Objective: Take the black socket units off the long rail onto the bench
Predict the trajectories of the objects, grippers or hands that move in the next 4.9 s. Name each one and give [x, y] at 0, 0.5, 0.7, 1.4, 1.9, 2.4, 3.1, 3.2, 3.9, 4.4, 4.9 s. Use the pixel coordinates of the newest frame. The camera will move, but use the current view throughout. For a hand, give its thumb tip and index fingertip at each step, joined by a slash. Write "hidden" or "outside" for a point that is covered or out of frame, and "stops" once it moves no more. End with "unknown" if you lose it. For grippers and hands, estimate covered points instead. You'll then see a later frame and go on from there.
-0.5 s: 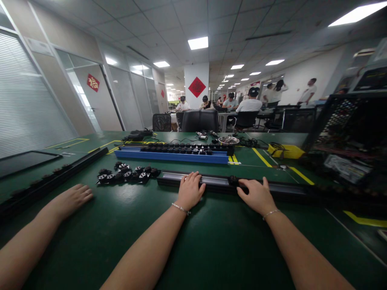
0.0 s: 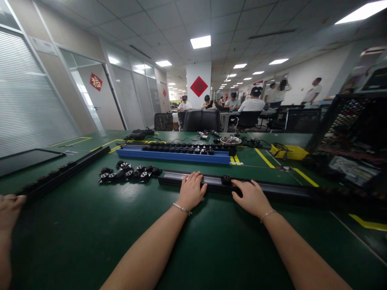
black socket unit: [226, 180] [226, 181] [225, 180] [214, 179] [213, 178] [211, 178] [207, 177] [205, 176] [197, 175] [194, 175] [186, 174]
left hand: [206, 184]/[204, 176] [208, 186]/[207, 177] [212, 190]/[214, 180] [219, 199]/[223, 181] [224, 197]/[221, 178] [222, 195]/[219, 179] [221, 189]/[215, 177] [217, 187]/[213, 177] [206, 183]/[203, 175] [201, 181]/[201, 174] [193, 178]/[193, 174]
right hand: [233, 192]/[231, 182] [233, 192]/[230, 182] [232, 192]/[229, 182] [225, 194]/[221, 182] [227, 194]/[222, 183] [229, 192]/[227, 185] [226, 191]/[228, 186] stops

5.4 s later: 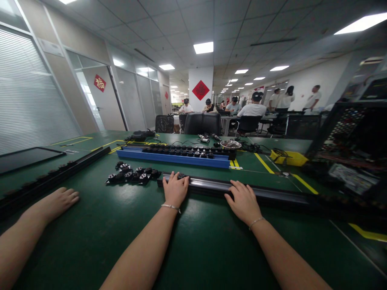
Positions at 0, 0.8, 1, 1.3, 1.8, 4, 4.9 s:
black socket unit: [181, 176] [175, 175] [173, 175] [170, 175] [165, 174] [120, 175] [119, 178]
left hand: [187, 179]/[188, 179] [181, 177]/[182, 178] [179, 176]/[180, 178] [176, 175]/[177, 177] [171, 174]/[172, 176] [131, 173]/[131, 174] [205, 189]/[204, 180]
right hand: [227, 194]/[228, 192] [227, 194]/[229, 193] [227, 194]/[229, 193] [227, 194]/[229, 193] [227, 194]/[229, 193] [235, 189]/[236, 193] [310, 193]/[329, 190]

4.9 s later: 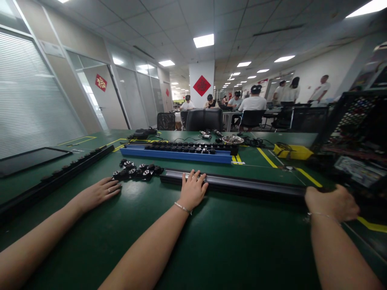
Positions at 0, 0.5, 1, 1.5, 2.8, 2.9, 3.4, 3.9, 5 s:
black socket unit: [330, 190] [318, 189] [310, 186] [305, 186] [281, 187] [278, 187] [271, 186] hidden [236, 181]
right hand: [315, 186]/[334, 183] [307, 186]/[318, 184] [300, 184]/[309, 183] [299, 182]/[303, 181] [293, 182]/[287, 185] [291, 181]/[284, 184] [286, 180]/[279, 182] unknown

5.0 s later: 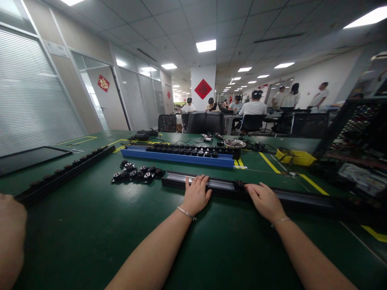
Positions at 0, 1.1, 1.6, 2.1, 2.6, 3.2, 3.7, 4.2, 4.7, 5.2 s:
black socket unit: [239, 186] [218, 183] [215, 182] [208, 180] [208, 180] [199, 178] [190, 177] [183, 176] [176, 174] [172, 174]
left hand: [211, 190]/[209, 177] [220, 201]/[224, 184] [220, 198]/[222, 182] [216, 195]/[216, 183] [217, 196]/[215, 181] [207, 185]/[205, 179] [198, 180]/[197, 178] [189, 178]/[189, 179] [181, 176]/[181, 176] [178, 175]/[178, 177]
right hand: [248, 187]/[242, 188] [227, 198]/[226, 201] [231, 196]/[228, 199] [236, 193]/[234, 184] [234, 195]/[233, 190] [234, 195]/[234, 192] stops

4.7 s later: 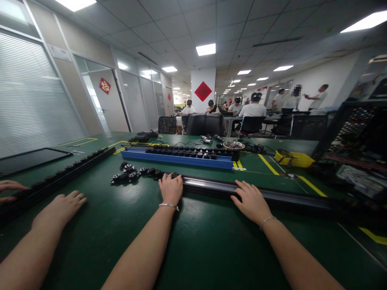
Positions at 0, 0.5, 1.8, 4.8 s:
black socket unit: [175, 176] [171, 176] [143, 174] [139, 177]
left hand: [180, 177]/[181, 177] [177, 176]/[177, 178] [148, 174]/[149, 176] [193, 189]/[194, 182]
right hand: [232, 196]/[234, 194] [233, 196]/[234, 194] [233, 196]/[235, 194] [322, 197]/[331, 199]

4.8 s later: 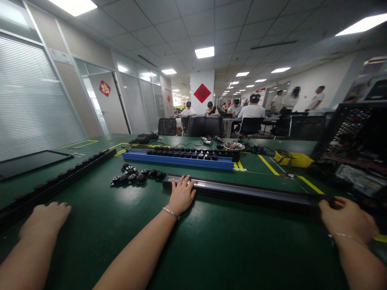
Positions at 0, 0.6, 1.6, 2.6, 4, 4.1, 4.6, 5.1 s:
black socket unit: [333, 203] hidden hidden [300, 197] [280, 193] [276, 192] [269, 192] [268, 193]

